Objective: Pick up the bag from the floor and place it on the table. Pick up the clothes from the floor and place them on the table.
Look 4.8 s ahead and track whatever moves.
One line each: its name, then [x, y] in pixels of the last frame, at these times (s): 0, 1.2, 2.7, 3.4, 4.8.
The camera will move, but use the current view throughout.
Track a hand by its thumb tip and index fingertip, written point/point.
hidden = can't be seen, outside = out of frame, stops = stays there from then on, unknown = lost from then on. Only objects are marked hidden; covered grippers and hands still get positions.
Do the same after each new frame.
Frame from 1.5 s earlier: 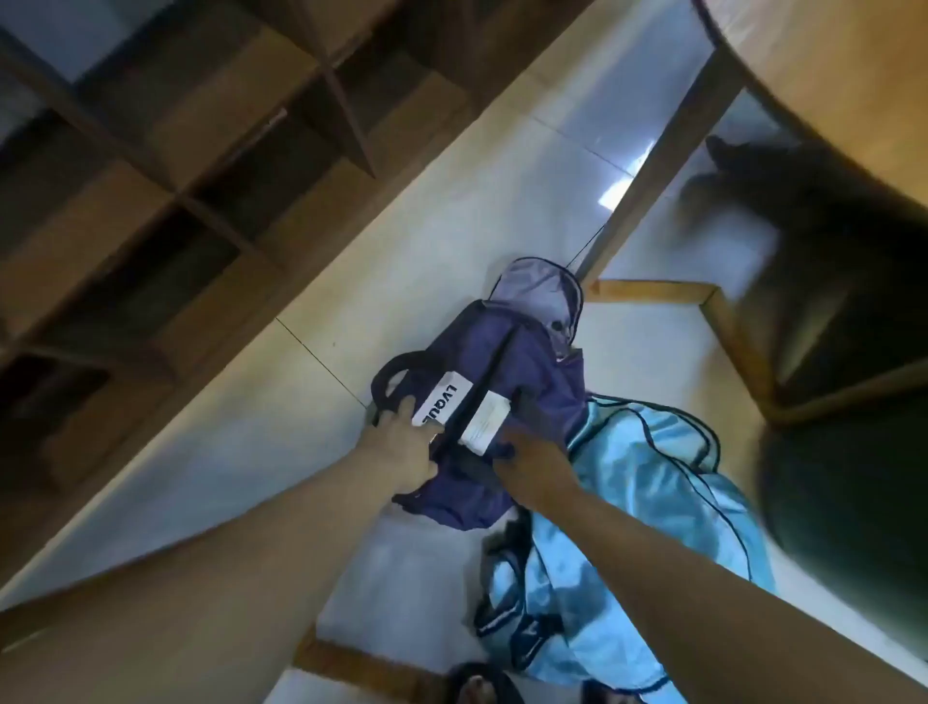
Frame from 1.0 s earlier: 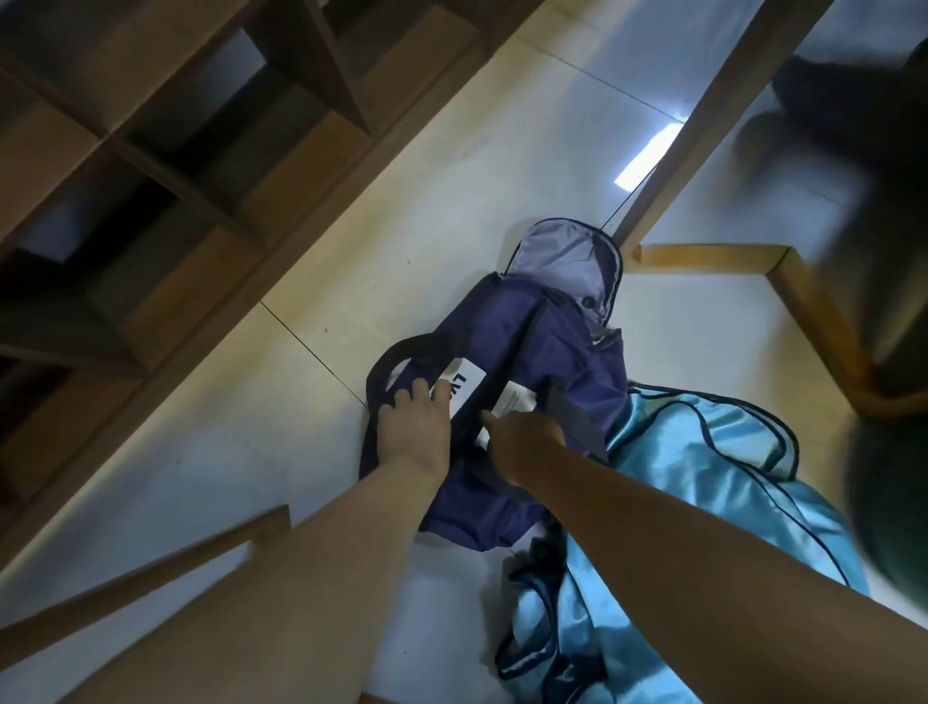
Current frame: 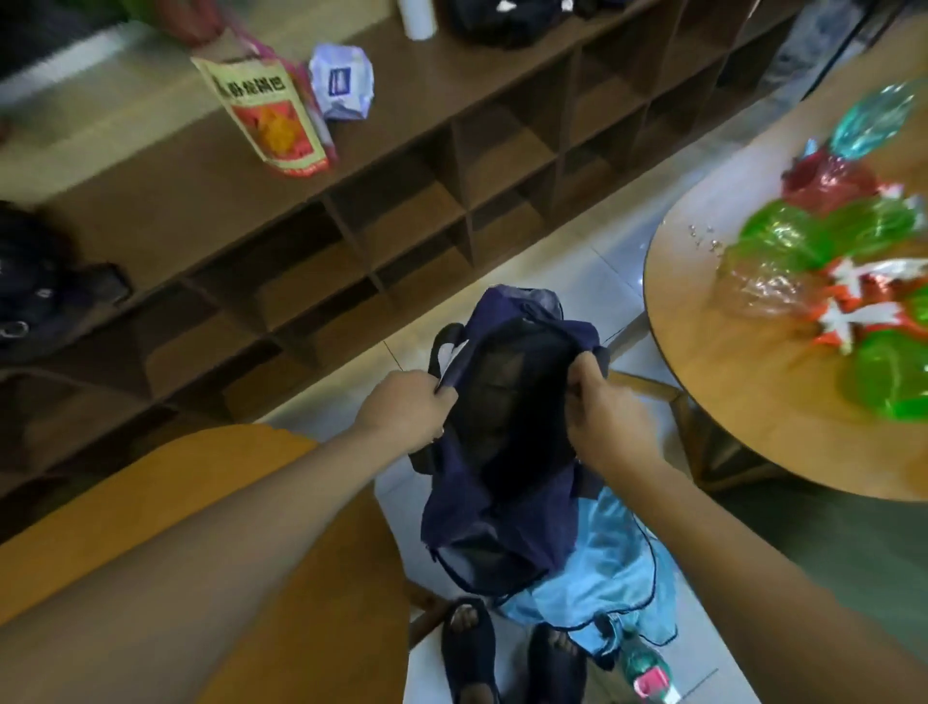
purple duffel bag: [508, 435] outside outside outside outside
right hand: [576, 396]/[581, 386] outside outside outside [620, 617]/[651, 609]

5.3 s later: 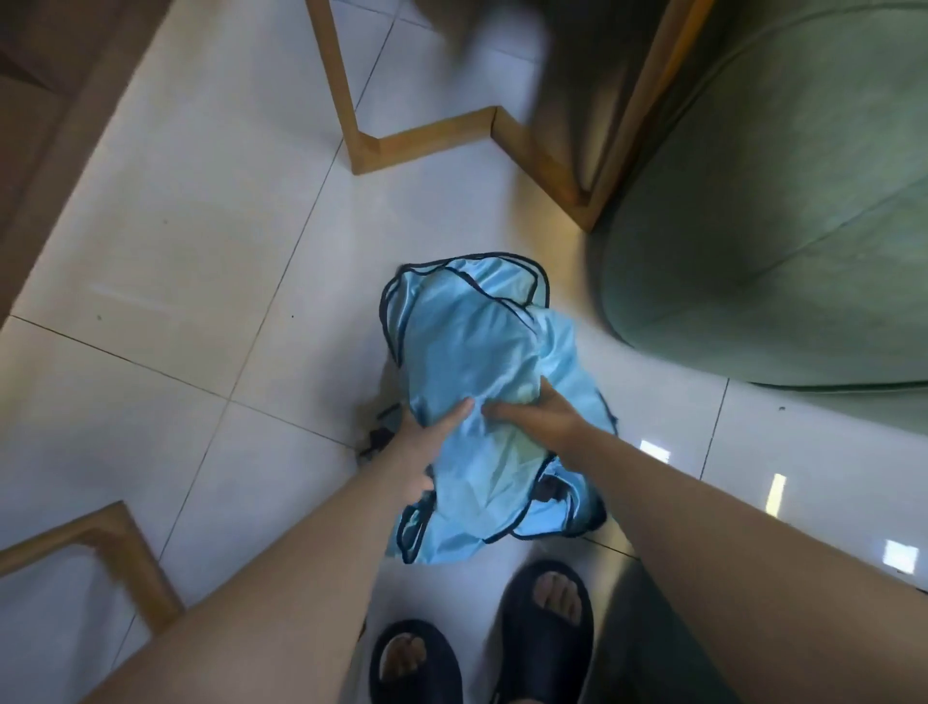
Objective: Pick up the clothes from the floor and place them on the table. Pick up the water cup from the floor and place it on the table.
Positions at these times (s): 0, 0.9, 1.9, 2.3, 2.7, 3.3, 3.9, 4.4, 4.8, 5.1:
pile of light blue vests: [478, 399] [198, 389] hidden hidden hidden outside outside stops

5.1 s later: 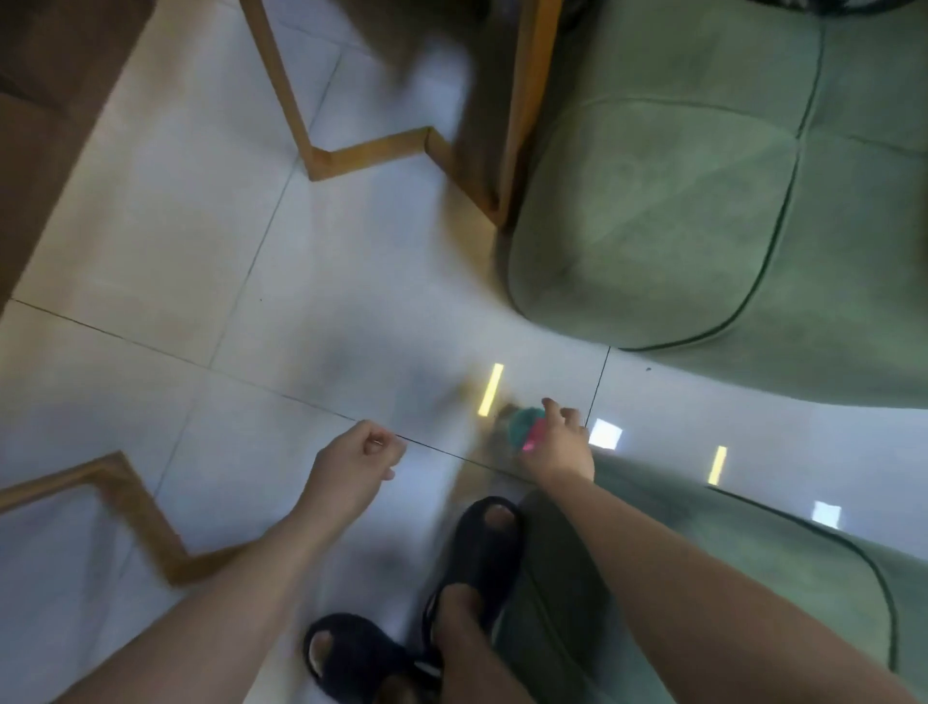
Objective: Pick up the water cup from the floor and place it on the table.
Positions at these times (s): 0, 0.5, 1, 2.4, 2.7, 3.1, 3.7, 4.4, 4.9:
shaker cup with teal and pink lid: [525, 428] [514, 427] [285, 443] hidden hidden hidden hidden hidden hidden
left hand: [401, 442]/[399, 451] [385, 444]/[377, 435] [203, 394]/[266, 429] unknown
right hand: [518, 451]/[543, 406] [492, 432]/[527, 413] [230, 551]/[289, 362] unknown

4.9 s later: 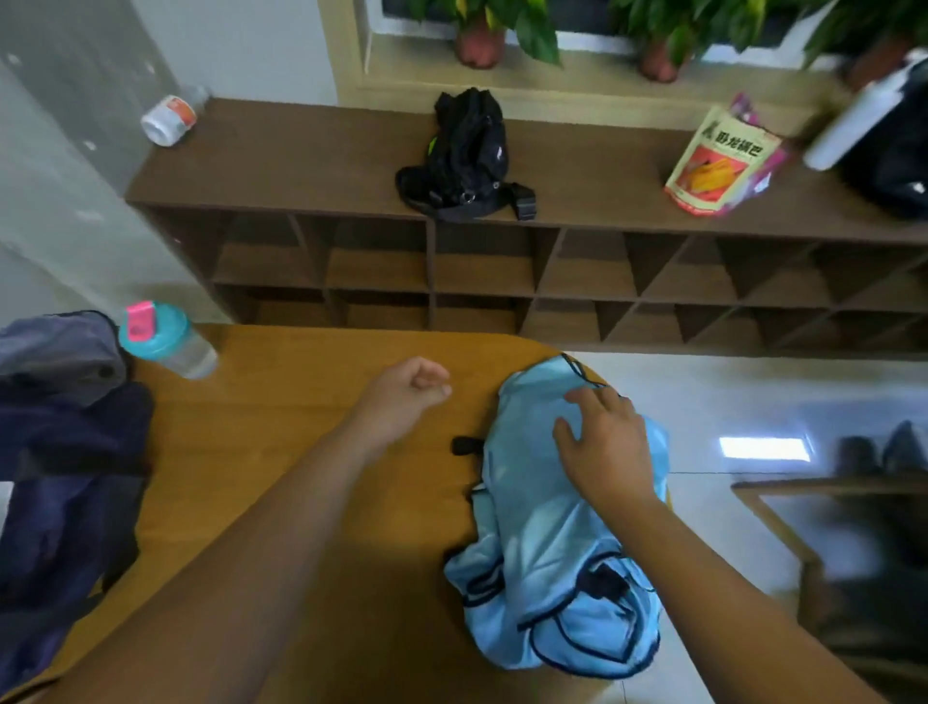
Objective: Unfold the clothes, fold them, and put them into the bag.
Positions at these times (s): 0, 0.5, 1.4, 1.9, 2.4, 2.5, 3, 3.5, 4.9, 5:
light blue vest with black trim: [551, 486] [561, 500] outside outside outside outside outside outside outside outside
left hand: [451, 384]/[450, 379] [535, 393]/[535, 385] [499, 608]/[487, 578] outside outside unknown
right hand: [561, 429]/[573, 408] [611, 425]/[621, 430] [490, 628]/[515, 624] outside outside unknown

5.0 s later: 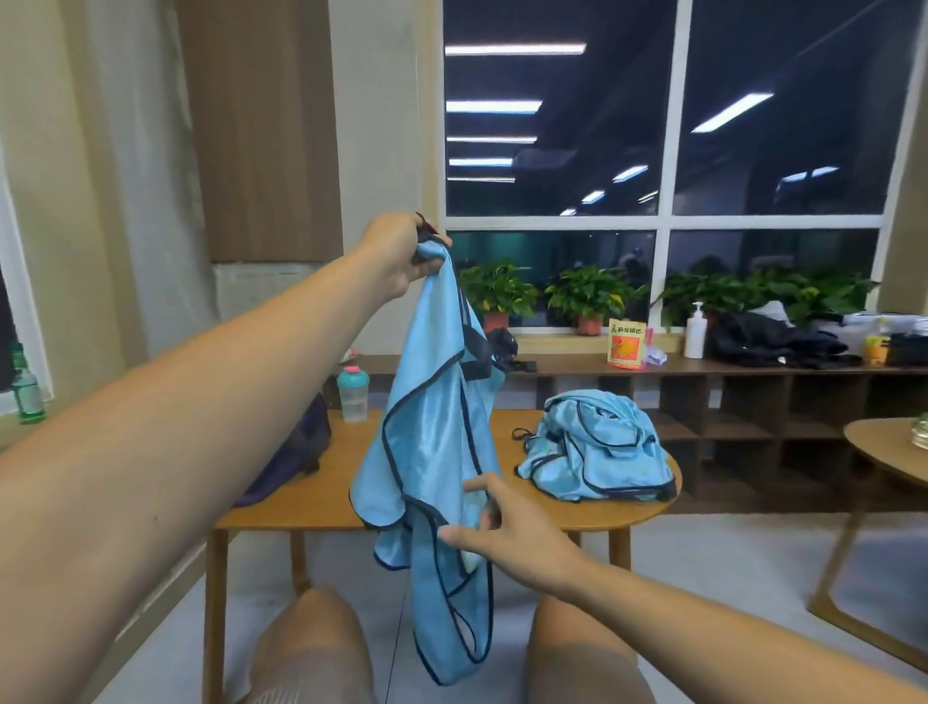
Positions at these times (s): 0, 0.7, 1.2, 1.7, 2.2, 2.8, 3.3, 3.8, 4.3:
light blue vest with black trim: [432, 443] [433, 443] [464, 480] [482, 464] [492, 456] [509, 476] [483, 427] [460, 440] [479, 466]
left hand: [415, 231]/[433, 232] [383, 226]/[397, 223] [480, 276]/[462, 269] [485, 247]/[486, 262] [521, 255]/[501, 241] [559, 342]/[514, 325] [400, 373]/[406, 362] [325, 332]/[316, 321] [363, 246]/[362, 247]
right hand: [441, 532]/[462, 495] [526, 427]/[528, 434] [509, 263]/[509, 269] [508, 228]/[506, 248] [517, 224]/[520, 235] [507, 217]/[524, 229] [547, 196]/[561, 211] [594, 181]/[605, 195] [595, 190]/[598, 211]

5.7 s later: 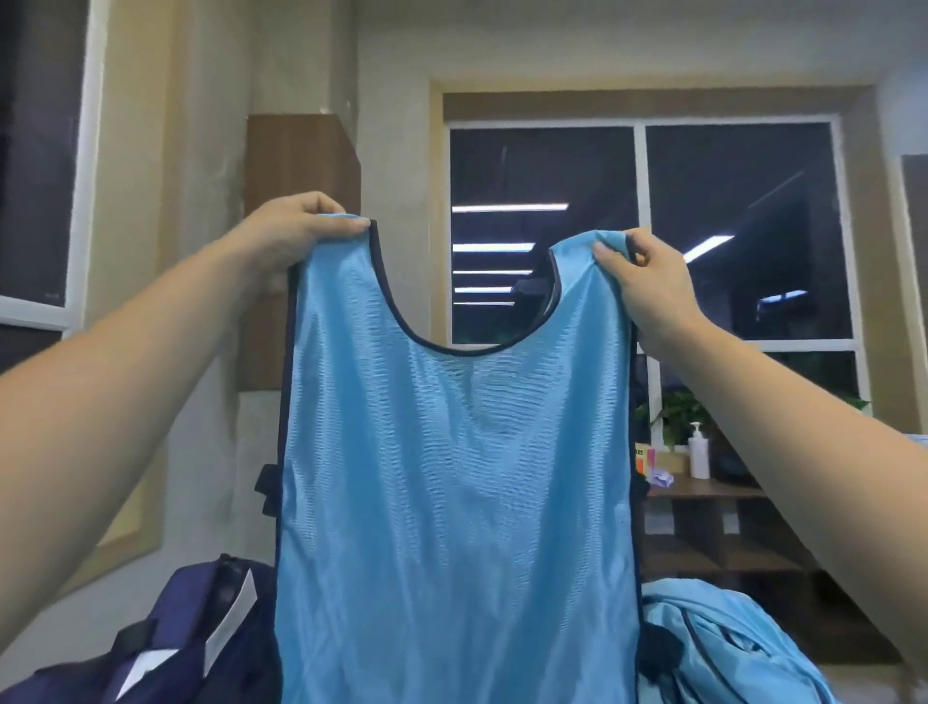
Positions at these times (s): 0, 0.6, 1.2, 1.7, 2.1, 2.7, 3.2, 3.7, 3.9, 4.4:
light blue vest with black trim: [461, 523] [484, 692] outside outside outside outside outside outside stops
left hand: [374, 228]/[348, 227] [407, 453]/[388, 451] [421, 548]/[404, 549] [427, 618]/[417, 617] [422, 605]/[410, 596] [433, 605]/[421, 588] outside/[403, 678] outside outside outside
right hand: [597, 241]/[600, 261] [545, 448]/[553, 462] [531, 540]/[539, 547] [513, 624]/[526, 626] [498, 603]/[513, 600] [493, 602]/[504, 587] outside outside outside outside

